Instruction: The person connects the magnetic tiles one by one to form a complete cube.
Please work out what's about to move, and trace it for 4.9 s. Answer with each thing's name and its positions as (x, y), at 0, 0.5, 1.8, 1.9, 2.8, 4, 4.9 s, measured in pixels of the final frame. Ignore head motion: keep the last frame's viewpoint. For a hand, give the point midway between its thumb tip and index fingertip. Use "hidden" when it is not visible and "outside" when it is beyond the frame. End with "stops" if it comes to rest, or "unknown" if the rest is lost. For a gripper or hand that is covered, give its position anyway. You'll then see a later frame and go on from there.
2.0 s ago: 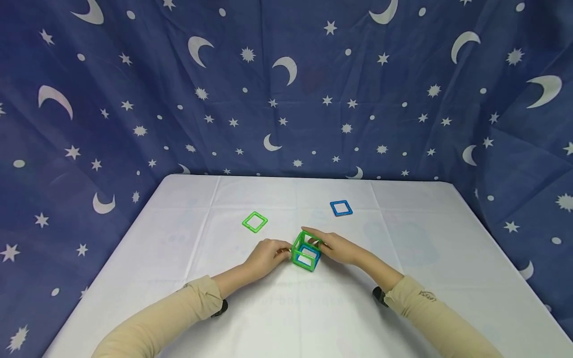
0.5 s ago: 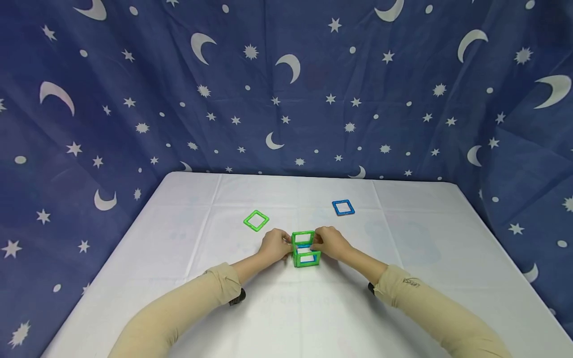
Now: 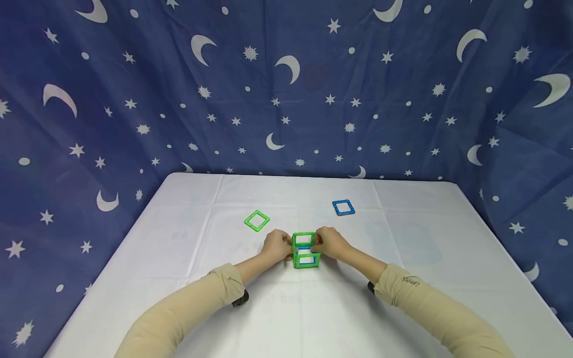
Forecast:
green square magnetic tile: (257, 221) (257, 221) (263, 220) (266, 220) (287, 218) stops
right hand: (314, 249) (306, 225) (281, 219) (283, 219) (300, 219) (284, 219) (285, 219)

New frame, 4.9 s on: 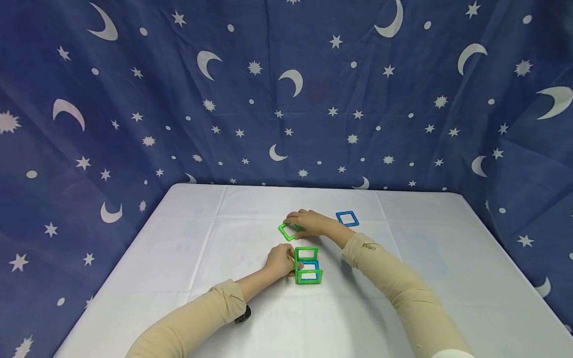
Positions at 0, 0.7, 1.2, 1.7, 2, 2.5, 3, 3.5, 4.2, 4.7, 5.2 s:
green square magnetic tile: (290, 230) (293, 229) (298, 229) (305, 226) (309, 226) (312, 224) (317, 227) (320, 233) (326, 243) (327, 251) (325, 258)
right hand: (288, 231) (290, 227) (294, 227) (302, 226) (307, 228) (309, 226) (315, 227) (318, 232) (325, 242) (326, 249) (324, 257)

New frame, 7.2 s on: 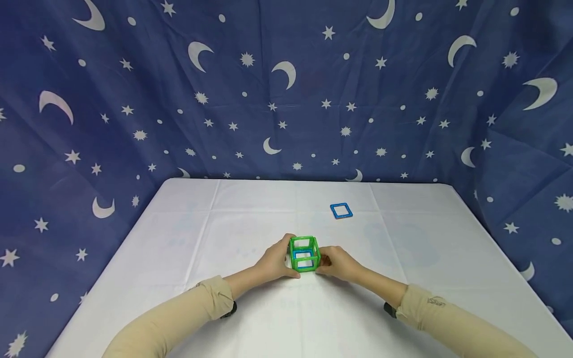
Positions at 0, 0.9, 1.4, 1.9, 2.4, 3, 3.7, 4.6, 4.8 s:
right hand: (314, 266) (320, 254) (309, 248) (309, 247) (317, 243) (325, 225) (335, 213) (345, 210) (344, 209)

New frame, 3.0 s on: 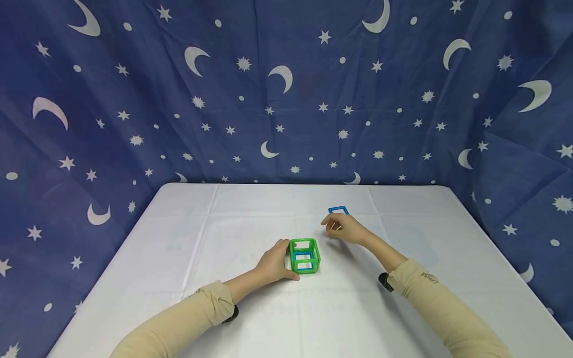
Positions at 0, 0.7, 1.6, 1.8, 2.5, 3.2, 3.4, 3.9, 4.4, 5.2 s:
blue square magnetic tile: (338, 212) (339, 214) (340, 214) (340, 214) (340, 214) (341, 212) (339, 212) (336, 219) (329, 222) (318, 226)
right hand: (323, 229) (334, 216) (344, 213) (342, 212) (340, 214) (340, 212) (339, 212) (334, 219) (329, 223) (316, 228)

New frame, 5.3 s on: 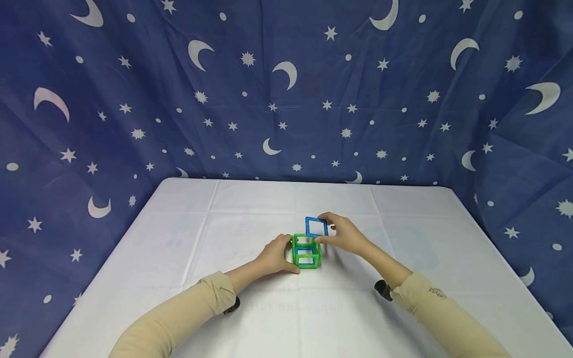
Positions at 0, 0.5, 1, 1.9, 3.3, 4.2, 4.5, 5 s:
blue square magnetic tile: (316, 228) (308, 238) stops
left hand: (298, 256) (299, 254) (299, 255) (293, 243) (300, 232) (291, 231) (295, 236) (295, 253)
right hand: (314, 230) (307, 239) (306, 243) (318, 239) (310, 231) (313, 229) (313, 233) (320, 249)

